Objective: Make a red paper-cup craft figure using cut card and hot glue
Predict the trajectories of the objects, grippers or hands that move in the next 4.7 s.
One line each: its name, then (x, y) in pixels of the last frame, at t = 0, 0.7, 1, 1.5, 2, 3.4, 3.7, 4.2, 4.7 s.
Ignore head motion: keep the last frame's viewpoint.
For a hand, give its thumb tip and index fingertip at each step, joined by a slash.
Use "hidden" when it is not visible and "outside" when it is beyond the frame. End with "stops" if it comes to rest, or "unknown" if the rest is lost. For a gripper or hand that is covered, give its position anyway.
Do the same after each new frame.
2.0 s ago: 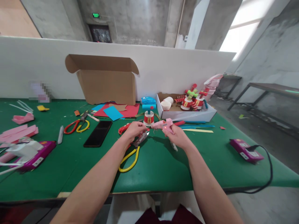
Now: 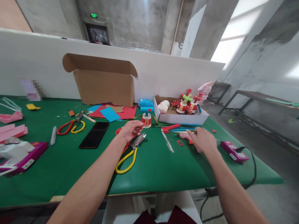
small red card disc: (142, 127) (144, 122) (144, 122) (144, 123) (145, 121) (142, 111) (145, 110) stops
left hand: (144, 124)/(142, 125) (142, 122)/(140, 124) (144, 123)/(141, 125) (144, 122)/(141, 125) (145, 122)/(144, 122) (141, 111)/(140, 112) (146, 109)/(143, 110) stops
right hand: (187, 130)/(192, 135) (146, 124)/(146, 125) (146, 124)/(145, 125) (146, 125)/(145, 127) (148, 125)/(149, 126) (156, 111)/(158, 111) (153, 106)/(154, 104) (146, 110)/(147, 101) (148, 111)/(147, 102)

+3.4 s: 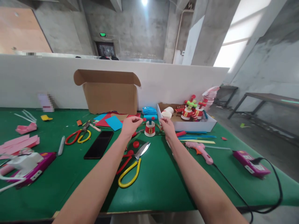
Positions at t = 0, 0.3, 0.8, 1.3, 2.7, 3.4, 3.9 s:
left hand: (144, 120)/(143, 121) (148, 118)/(146, 119) (147, 119)/(146, 120) (147, 119)/(146, 120) (145, 118)/(144, 119) (149, 119)/(146, 119) (151, 120)/(149, 118)
right hand: (159, 119)/(161, 119) (156, 115)/(157, 112) (149, 118)/(150, 109) (151, 119)/(150, 111) (147, 118)/(150, 112) (155, 115)/(157, 110) (152, 116)/(153, 120)

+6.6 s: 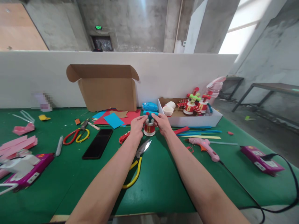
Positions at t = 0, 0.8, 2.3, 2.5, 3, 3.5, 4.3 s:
left hand: (150, 115)/(147, 116) (145, 114)/(146, 112) (149, 116)/(150, 117) (149, 116)/(150, 118) (150, 116)/(151, 118) (141, 110)/(142, 118) (149, 116)/(146, 116)

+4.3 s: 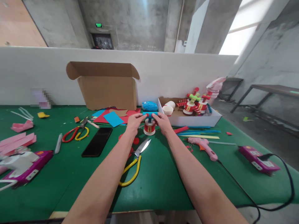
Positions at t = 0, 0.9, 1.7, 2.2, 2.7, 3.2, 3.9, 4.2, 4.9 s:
left hand: (149, 115)/(146, 115) (140, 118)/(139, 121) (127, 121)/(127, 124) (122, 120)/(123, 122) (127, 122)/(127, 124) (126, 119)/(127, 122) (125, 109)/(126, 112) (132, 115)/(133, 116) (129, 133)/(127, 132)
right hand: (152, 113)/(152, 117) (165, 118)/(161, 126) (150, 128)/(153, 136) (145, 133)/(150, 141) (135, 145)/(142, 151) (137, 140)/(142, 148) (137, 151)/(135, 149) (138, 149)/(137, 150) (134, 166)/(130, 157)

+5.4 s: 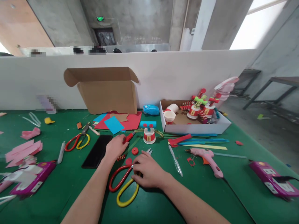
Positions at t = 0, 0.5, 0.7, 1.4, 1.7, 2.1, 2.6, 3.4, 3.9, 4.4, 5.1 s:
pink hot glue gun: (207, 156) (207, 156) (207, 156) (207, 156) (207, 156) (207, 156) (208, 155) (189, 143) (174, 145) (170, 147) (168, 146)
red and gold coil: (121, 157) (121, 157) (121, 157) (122, 154) (135, 144) (146, 144) stops
left hand: (128, 141)/(126, 140) (127, 141)/(125, 139) (127, 140)/(125, 138) (121, 156)/(122, 156) (135, 146)/(135, 145) (147, 144)/(145, 143) stops
right hand: (131, 178)/(135, 176) (131, 176)/(136, 175) (132, 176)/(137, 177) (142, 154)/(144, 159) (145, 147)/(145, 149) (148, 143)/(149, 145) (196, 153)/(197, 154) (189, 148)/(187, 155) (170, 154)/(169, 147) (168, 155)/(167, 151) (167, 154)/(166, 150)

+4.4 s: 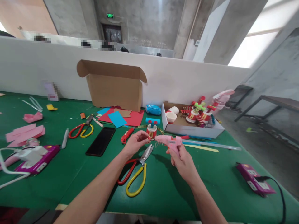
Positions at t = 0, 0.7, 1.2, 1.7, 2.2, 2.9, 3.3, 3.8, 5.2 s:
pink hot glue gun: (171, 143) (170, 142) (170, 142) (171, 142) (174, 141) (200, 151) (208, 161) stops
red and gold coil: (150, 138) (150, 138) (150, 138) (150, 138) (150, 138) (147, 137) (146, 136) (142, 136) (154, 117)
left hand: (152, 140)/(149, 138) (152, 140)/(149, 138) (152, 140)/(149, 138) (152, 140)/(149, 138) (150, 138)/(149, 137) (147, 137)/(146, 135) (145, 135)/(144, 132) (143, 133)/(141, 131) (152, 117)/(153, 121)
right hand: (171, 149)/(169, 146) (170, 148)/(168, 145) (170, 148)/(169, 142) (170, 148)/(170, 142) (172, 146)/(171, 146) (197, 156)/(198, 161) (207, 156)/(210, 160) (159, 118)/(162, 119) (157, 122)/(157, 117)

